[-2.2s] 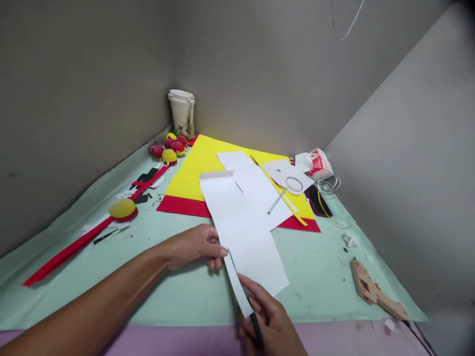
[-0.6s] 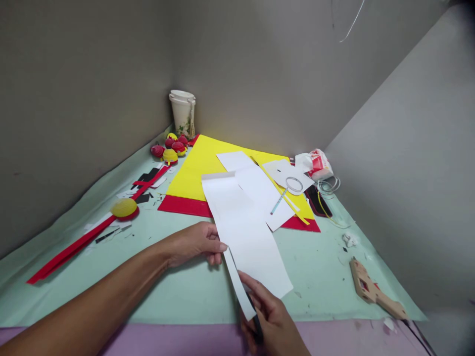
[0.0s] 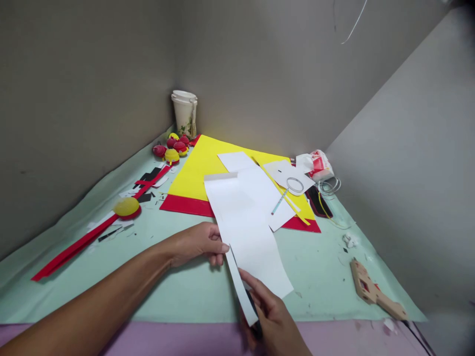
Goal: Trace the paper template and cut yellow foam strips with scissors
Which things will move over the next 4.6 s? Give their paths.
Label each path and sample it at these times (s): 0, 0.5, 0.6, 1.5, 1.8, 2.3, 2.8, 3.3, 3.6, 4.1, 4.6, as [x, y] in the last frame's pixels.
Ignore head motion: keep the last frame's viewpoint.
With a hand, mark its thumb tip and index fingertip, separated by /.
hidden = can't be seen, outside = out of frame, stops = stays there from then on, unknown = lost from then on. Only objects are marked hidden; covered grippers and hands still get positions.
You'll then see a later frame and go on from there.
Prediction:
black-handled scissors: [252, 305] [251, 296] [253, 296] [254, 298] [253, 297] [253, 293] [253, 293] [254, 297] stops
white-backed yellow foam sheet: [246, 233] [246, 235] [247, 236] [247, 235] [247, 236] [248, 237] [249, 238] [250, 240] stops
right hand: [239, 297]/[234, 271] [239, 303]/[236, 274] [240, 303]/[237, 275] [242, 298]/[235, 272] [244, 294]/[235, 272] [241, 302]/[236, 272] [243, 296]/[237, 272] [245, 294]/[237, 273] stops

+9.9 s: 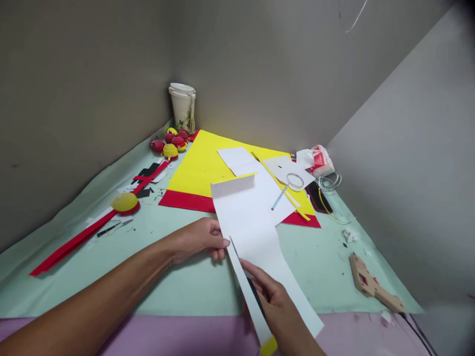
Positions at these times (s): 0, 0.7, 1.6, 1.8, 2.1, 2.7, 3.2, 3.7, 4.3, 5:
black-handled scissors: [252, 289] [252, 288] [251, 283] [250, 279] [249, 274] [250, 276] [246, 269] stops
left hand: [233, 246]/[232, 246] [230, 239]/[230, 237] [231, 242]/[230, 242] [231, 240]/[230, 241] [231, 236]/[231, 235] [228, 231]/[229, 229] [228, 231]/[229, 230] [226, 227]/[228, 225] stops
right hand: [245, 281]/[237, 263] [244, 282]/[237, 262] [242, 275]/[235, 259] [241, 275]/[234, 258] [241, 277]/[234, 257] [241, 272]/[233, 256] [239, 266]/[232, 253] [239, 269]/[234, 252] [239, 265]/[232, 251] [238, 262]/[231, 250]

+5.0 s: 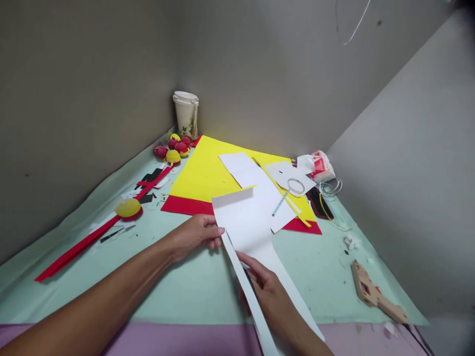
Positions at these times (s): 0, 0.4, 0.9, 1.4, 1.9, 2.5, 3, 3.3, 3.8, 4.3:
black-handled scissors: [246, 274] [245, 269] [244, 269] [243, 267] [245, 267] [243, 263] [243, 261] [242, 262] [243, 263] [245, 270]
left hand: [229, 232]/[229, 233] [228, 226]/[228, 230] [227, 228]/[227, 231] [228, 228]/[227, 232] [228, 229]/[229, 230] [226, 226]/[226, 230] stops
right hand: [239, 270]/[232, 256] [239, 274]/[233, 256] [239, 267]/[232, 254] [238, 267]/[232, 254] [238, 265]/[232, 251] [238, 264]/[233, 250] [238, 265]/[232, 248] [238, 265]/[232, 250] [237, 263]/[231, 249] [237, 261]/[231, 246]

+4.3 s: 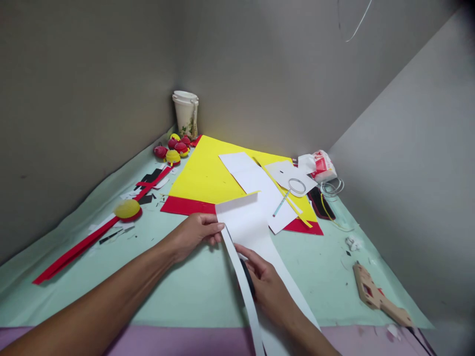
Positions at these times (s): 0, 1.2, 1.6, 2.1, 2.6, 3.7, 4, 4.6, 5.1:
black-handled scissors: [246, 272] [245, 271] [243, 261] [241, 260] [240, 256] [239, 253] [239, 252] [239, 250] [238, 248]
left hand: [227, 226]/[225, 233] [226, 223]/[223, 229] [226, 223]/[223, 230] [222, 217]/[220, 223] stops

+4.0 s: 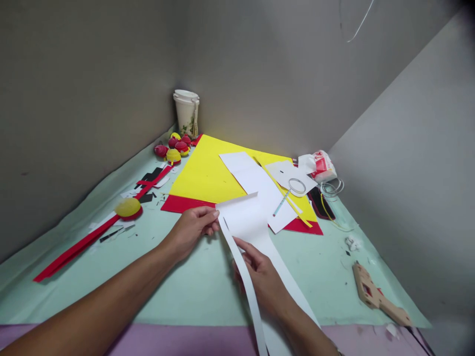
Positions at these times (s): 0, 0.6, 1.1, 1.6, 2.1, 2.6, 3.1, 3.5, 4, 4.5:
black-handled scissors: [240, 251] [239, 249] [239, 247] [238, 246] [237, 242] stops
white-backed yellow foam sheet: [265, 249] [265, 246] [265, 246] [264, 246] [262, 242] stops
left hand: [221, 213]/[220, 219] [223, 212]/[221, 219] [222, 213]/[221, 220] [221, 211]/[218, 220] [220, 210]/[218, 220] [220, 204]/[217, 217] stops
right hand: [235, 261]/[230, 241] [235, 257]/[231, 237] [234, 256]/[230, 237] [234, 253]/[229, 236] [232, 252]/[227, 235] [232, 251]/[228, 233] [232, 248]/[228, 233] [232, 242]/[227, 230] stops

